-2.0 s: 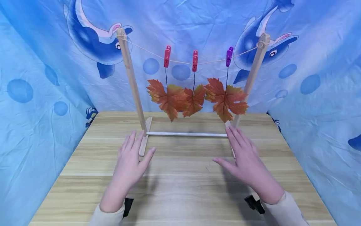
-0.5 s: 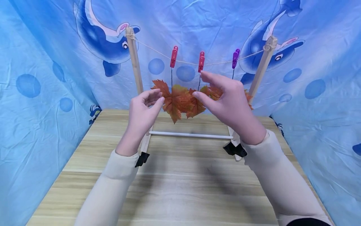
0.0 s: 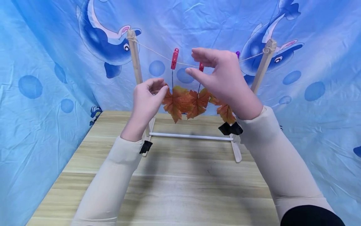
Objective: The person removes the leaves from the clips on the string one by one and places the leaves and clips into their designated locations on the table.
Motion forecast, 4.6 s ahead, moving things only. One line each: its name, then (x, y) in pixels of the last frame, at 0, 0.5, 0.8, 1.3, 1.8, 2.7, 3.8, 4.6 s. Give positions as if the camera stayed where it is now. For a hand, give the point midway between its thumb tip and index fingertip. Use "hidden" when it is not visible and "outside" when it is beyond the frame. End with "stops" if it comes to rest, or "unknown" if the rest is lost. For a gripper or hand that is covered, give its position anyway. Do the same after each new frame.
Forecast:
orange maple leaf: (174, 102) (174, 102) (174, 102) (174, 103) (173, 102) (172, 112) (163, 135) (158, 148)
red clothespin: (175, 58) (175, 58) (175, 58) (174, 60) (175, 61) (180, 47) (192, 55) (208, 95)
left hand: (163, 82) (166, 75) (168, 74) (170, 77) (170, 78) (169, 87) (161, 109) (154, 122)
right hand: (185, 60) (176, 47) (172, 46) (167, 55) (169, 54) (177, 35) (193, 44) (209, 91)

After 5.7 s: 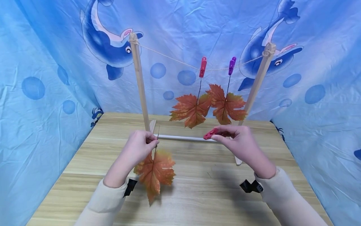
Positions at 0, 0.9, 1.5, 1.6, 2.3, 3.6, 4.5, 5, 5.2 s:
orange maple leaf: (155, 171) (155, 183) (158, 184) stops
red clothespin: (212, 134) (210, 148) (210, 154) (210, 155) (212, 157) (212, 160) stops
left hand: (154, 143) (156, 154) (158, 157) (158, 157) (159, 159) (161, 152) (168, 136) (172, 128) (174, 125)
right hand: (210, 135) (209, 150) (210, 157) (210, 157) (213, 161) (215, 159) (210, 143) (211, 129) (211, 123)

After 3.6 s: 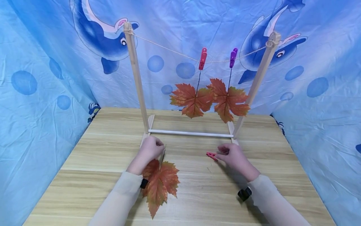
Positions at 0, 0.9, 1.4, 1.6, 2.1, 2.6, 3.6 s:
left hand: (160, 148) (167, 132) (171, 124) (173, 121) (178, 111) (181, 102) (188, 81)
right hand: (214, 154) (210, 139) (211, 125) (211, 119) (211, 101) (211, 85) (210, 48)

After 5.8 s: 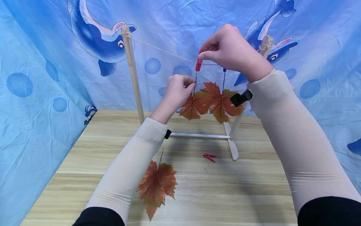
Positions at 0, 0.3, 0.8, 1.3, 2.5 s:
orange maple leaf: (193, 105) (192, 106) (190, 111) (186, 118) (176, 130)
red clothespin: (199, 63) (200, 59) (202, 52) (205, 50) (215, 59)
left hand: (194, 82) (193, 84) (192, 89) (186, 96) (174, 109)
right hand: (196, 54) (198, 48) (202, 41) (206, 37) (218, 48)

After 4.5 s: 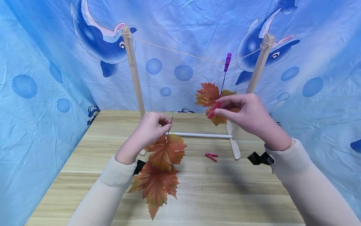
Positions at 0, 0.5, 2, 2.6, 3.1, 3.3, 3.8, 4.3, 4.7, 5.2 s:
orange maple leaf: (166, 151) (163, 155) (159, 173) (159, 179) (160, 181) stops
red clothespin: (213, 111) (212, 116) (210, 141) (210, 154) (209, 160) stops
left hand: (168, 126) (168, 131) (165, 149) (163, 154) (162, 156) (162, 157) (163, 158) (163, 158) (168, 152) (173, 143)
right hand: (212, 109) (212, 119) (210, 143) (211, 157) (212, 164) (213, 165) (214, 166) (213, 166) (213, 163) (213, 155)

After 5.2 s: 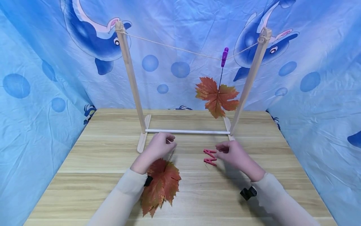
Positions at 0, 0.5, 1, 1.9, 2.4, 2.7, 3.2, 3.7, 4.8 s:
purple clothespin: (225, 57) (225, 57) (225, 57) (225, 57) (225, 57) (225, 57) (225, 57) (225, 53) (225, 49)
left hand: (172, 142) (175, 136) (182, 127) (198, 110) (206, 96) (209, 88) (215, 77) (221, 73) (221, 78)
right hand: (212, 152) (214, 145) (218, 129) (226, 103) (229, 80) (230, 66) (224, 47) (221, 47) (225, 36)

